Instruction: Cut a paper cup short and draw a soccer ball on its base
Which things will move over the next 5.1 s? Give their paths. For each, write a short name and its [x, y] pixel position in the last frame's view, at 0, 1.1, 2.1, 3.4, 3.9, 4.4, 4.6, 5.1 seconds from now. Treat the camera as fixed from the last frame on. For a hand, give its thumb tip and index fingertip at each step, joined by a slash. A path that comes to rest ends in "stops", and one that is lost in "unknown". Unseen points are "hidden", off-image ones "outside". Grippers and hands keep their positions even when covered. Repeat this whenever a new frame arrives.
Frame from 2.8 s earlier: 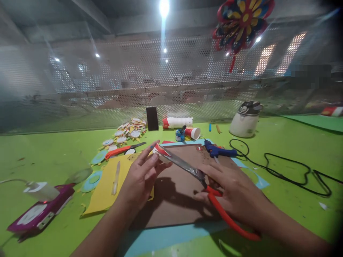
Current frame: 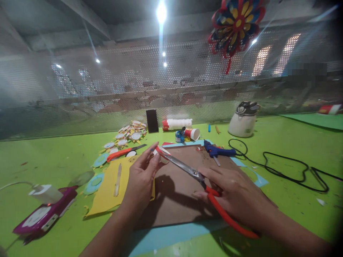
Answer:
right hand: [199, 191]/[196, 177] [199, 192]/[203, 186] [199, 193]/[202, 185] [200, 192]/[199, 182] [201, 192]/[199, 179] [198, 194]/[200, 183] [199, 194]/[207, 190] [200, 193]/[195, 180]

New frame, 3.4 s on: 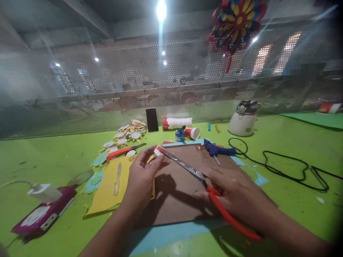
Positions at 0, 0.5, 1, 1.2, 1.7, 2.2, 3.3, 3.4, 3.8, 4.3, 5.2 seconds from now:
right hand: [201, 192]/[199, 181] [202, 191]/[199, 178] [199, 193]/[200, 182] [199, 193]/[207, 189] [200, 192]/[195, 179] [200, 192]/[200, 182] [199, 192]/[197, 180] [199, 193]/[197, 180] [199, 193]/[195, 180] [198, 192]/[198, 186] [197, 192]/[194, 181]

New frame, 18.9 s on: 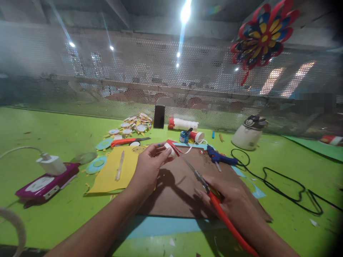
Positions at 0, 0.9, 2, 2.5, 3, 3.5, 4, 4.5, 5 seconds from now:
right hand: [200, 191]/[195, 186] [201, 190]/[195, 187] [209, 196]/[197, 188] [209, 195]/[197, 187] [210, 196]/[197, 186] [209, 196]/[199, 190] [210, 196]/[197, 185] [212, 197]/[197, 185] [212, 198]/[197, 186]

